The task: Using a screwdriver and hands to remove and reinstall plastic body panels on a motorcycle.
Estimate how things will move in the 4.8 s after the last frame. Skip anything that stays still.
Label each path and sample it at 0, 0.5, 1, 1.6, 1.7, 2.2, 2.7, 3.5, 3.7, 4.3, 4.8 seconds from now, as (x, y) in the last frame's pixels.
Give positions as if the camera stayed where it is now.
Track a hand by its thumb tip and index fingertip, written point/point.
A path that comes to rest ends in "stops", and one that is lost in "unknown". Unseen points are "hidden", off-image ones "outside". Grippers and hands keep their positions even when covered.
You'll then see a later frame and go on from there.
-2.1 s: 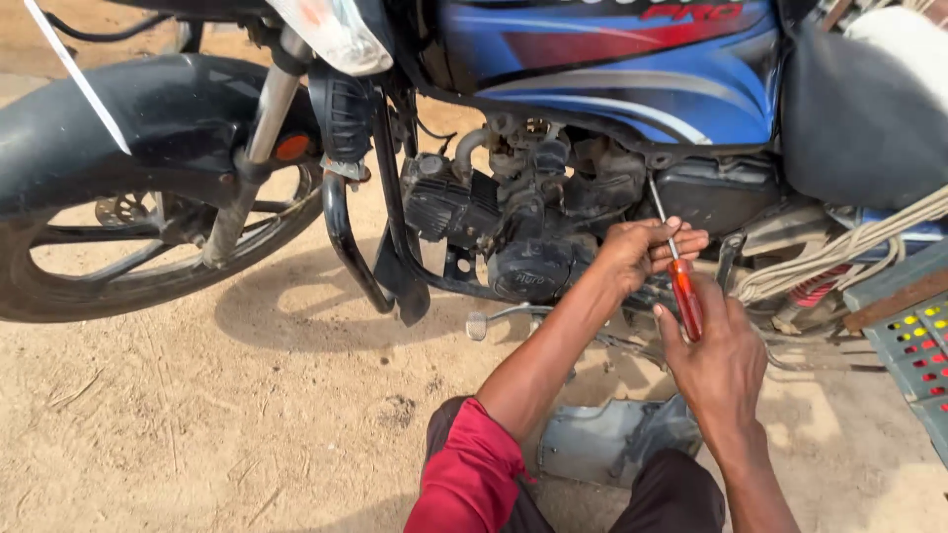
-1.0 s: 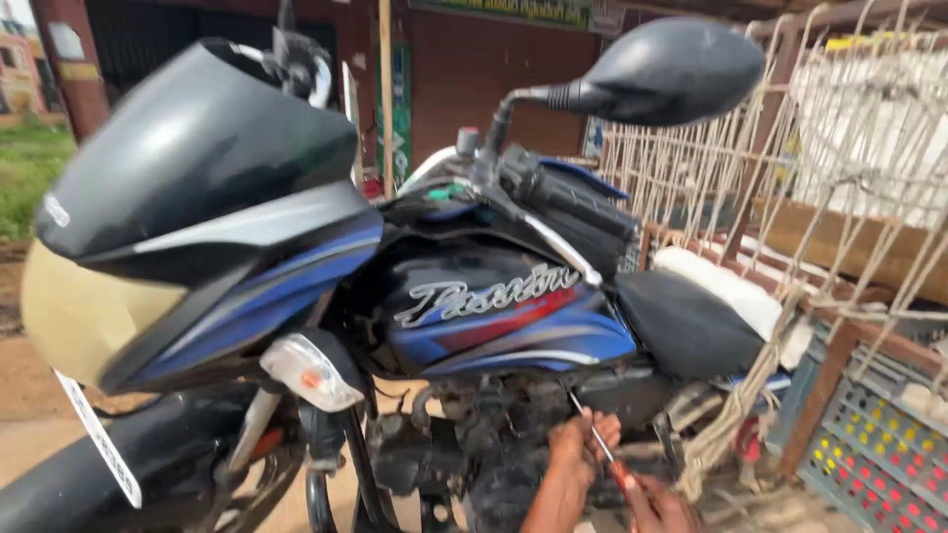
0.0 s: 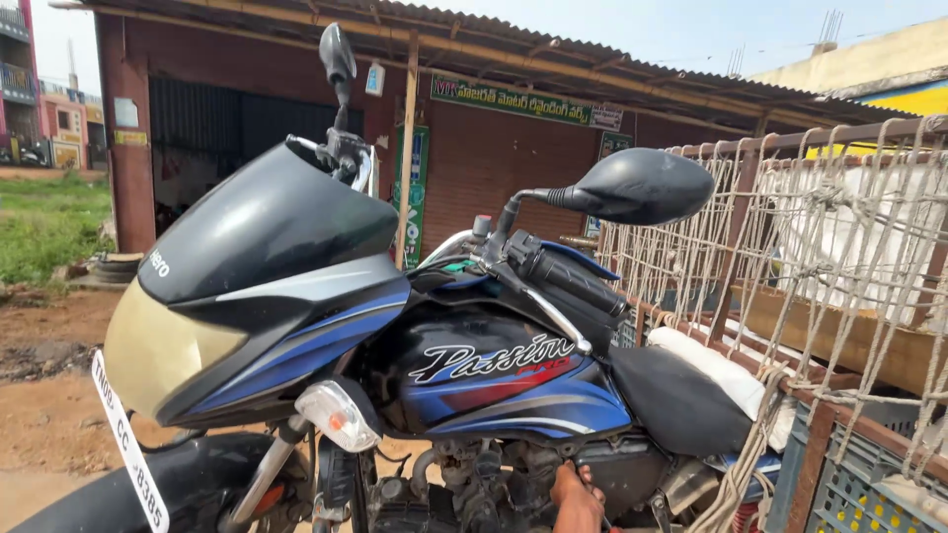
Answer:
red-handled screwdriver: (599, 486) (588, 482) (591, 493) (585, 480) (586, 482) (588, 492) (581, 496) (587, 502) (585, 505) (605, 530) (594, 528)
left hand: (559, 434)/(568, 435) (556, 418)/(556, 416) (556, 423)/(558, 424) (572, 458)/(579, 452) (572, 458)/(578, 452) (566, 457)/(571, 455) (552, 457)/(558, 460) (557, 451)/(563, 455) (552, 451)/(560, 456) (569, 468)/(572, 463) (554, 453)/(555, 449)

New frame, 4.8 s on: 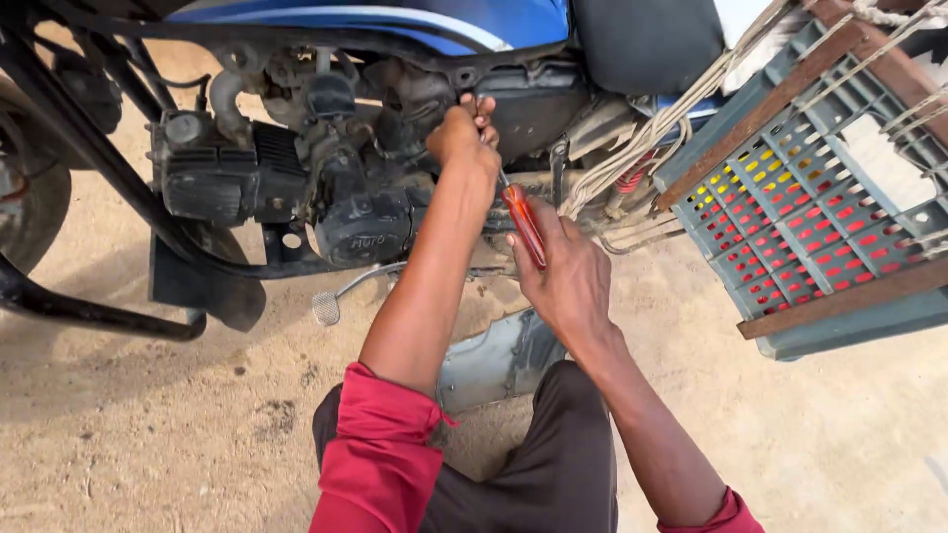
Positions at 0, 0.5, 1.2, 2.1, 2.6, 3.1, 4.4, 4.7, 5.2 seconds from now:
left hand: (470, 92)/(472, 86) (468, 92)/(470, 95) (469, 99)/(490, 101) (469, 97)/(500, 99) (461, 92)/(492, 93) (469, 124)/(474, 108) (503, 149)/(513, 125) (510, 162)/(537, 157) (509, 198)/(543, 197)
right hand: (513, 216)/(531, 188) (515, 213)/(528, 192) (523, 205)/(524, 188) (537, 193)/(529, 181) (519, 212)/(534, 178) (525, 203)/(536, 180) (526, 199)/(536, 183) (522, 226)/(542, 184) (517, 233)/(531, 197)

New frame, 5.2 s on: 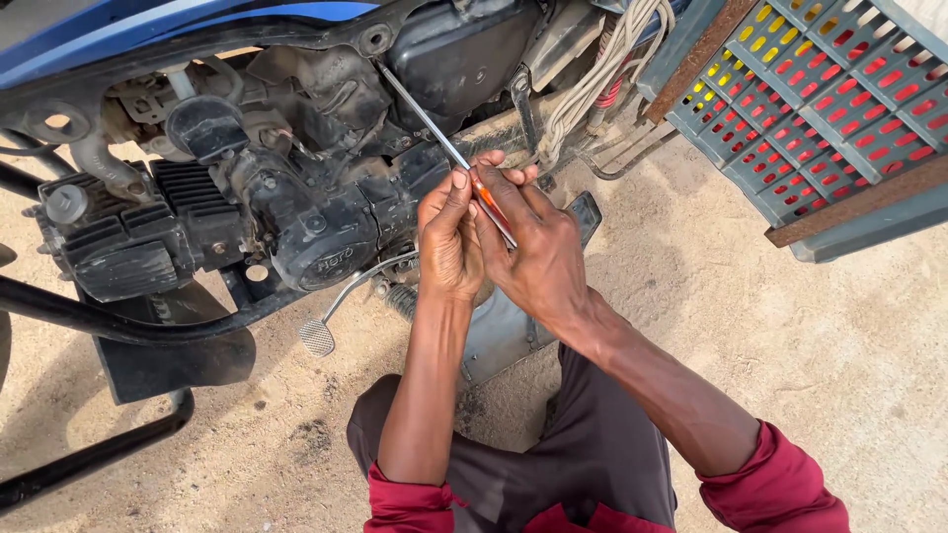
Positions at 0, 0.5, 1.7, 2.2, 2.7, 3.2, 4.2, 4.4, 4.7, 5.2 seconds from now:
red-handled screwdriver: (456, 158) (462, 156) (525, 128) (544, 106) (542, 98) (574, 79) (569, 81) (570, 78) (577, 74) (596, 107)
left hand: (460, 173)/(498, 157) (467, 168)/(503, 163) (477, 47)/(491, 53) (510, 25)/(522, 35) (510, 19)/(521, 29) (548, 46)/(566, 47) (580, 97)/(605, 95) (581, 95)/(603, 96) (589, 76)/(601, 88) (565, 35)/(564, 44)
right hand: (479, 210)/(482, 166) (481, 207)/(488, 164) (552, 183)/(562, 140) (568, 163)/(578, 122) (565, 162)/(578, 118) (599, 117)/(598, 84) (593, 117)/(589, 88) (595, 112)/(593, 84) (602, 108)/(594, 83) (625, 144)/(628, 118)

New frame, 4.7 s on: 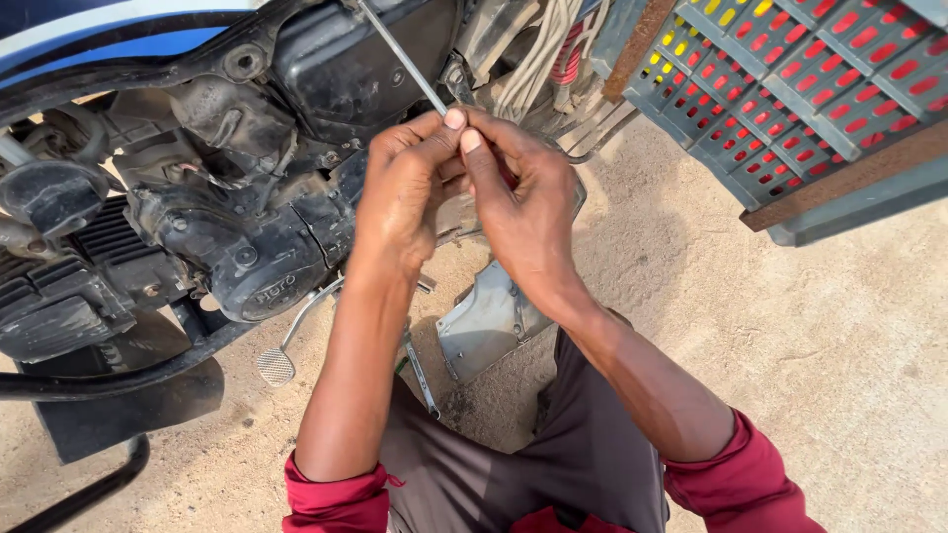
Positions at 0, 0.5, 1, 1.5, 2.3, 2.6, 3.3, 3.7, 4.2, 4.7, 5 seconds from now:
red-handled screwdriver: (438, 107) (499, 122) (502, 99) (510, 102) (505, 92) (510, 98) (475, 207) (462, 202) (466, 202) (459, 192) (458, 191)
left hand: (453, 106)/(475, 114) (455, 46)/(460, 54) (468, 41)/(466, 42) (465, 51)/(468, 51) (518, 110)/(533, 97) (523, 110)/(535, 102) (445, 176)/(431, 147) (430, 165)/(401, 132) (476, 214)/(486, 187) (474, 209)/(483, 197) (474, 207)/(483, 199)
right hand: (469, 143)/(461, 114) (527, 164)/(528, 133) (534, 130)/(534, 108) (532, 124)/(533, 100) (526, 123)/(526, 96) (529, 126)/(527, 105) (505, 240)/(502, 213) (487, 235)/(485, 209) (486, 229)/(479, 202) (480, 221)/(473, 197) (477, 214)/(470, 190)

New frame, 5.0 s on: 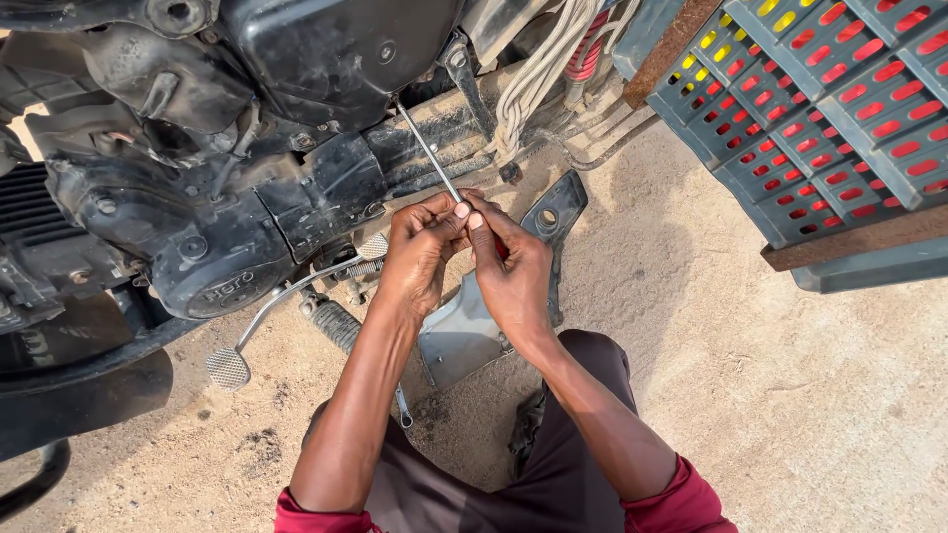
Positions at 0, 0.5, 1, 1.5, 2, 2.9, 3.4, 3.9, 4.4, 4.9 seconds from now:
red-handled screwdriver: (452, 190) (454, 194) (443, 221) (408, 224) (407, 222) (409, 225) (397, 213) (417, 226) (641, 292) (619, 389)
left hand: (469, 209)/(479, 200) (476, 214)/(486, 216) (383, 149)/(379, 132) (349, 154)/(345, 141) (345, 158)/(345, 142) (427, 244)/(443, 240) (423, 233)/(438, 238) (433, 240)/(445, 241) (419, 292)/(408, 273) (419, 290)/(412, 283)
right hand: (471, 220)/(466, 192) (477, 225)/(468, 200) (465, 261)/(463, 231) (433, 273)/(431, 238) (431, 271)/(429, 235) (432, 259)/(426, 230) (424, 249)/(415, 221) (444, 246)/(429, 233) (639, 315)/(642, 296) (585, 345)/(605, 334)

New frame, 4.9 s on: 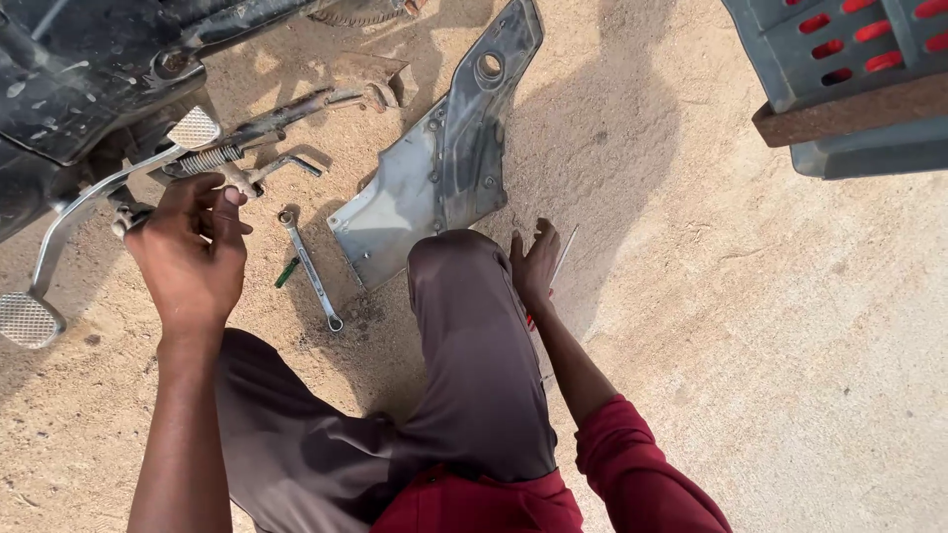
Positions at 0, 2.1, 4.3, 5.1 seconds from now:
blue and black plastic side panel with grey underside: (437, 166) hidden outside outside
right hand: (515, 234)/(540, 220) outside outside outside

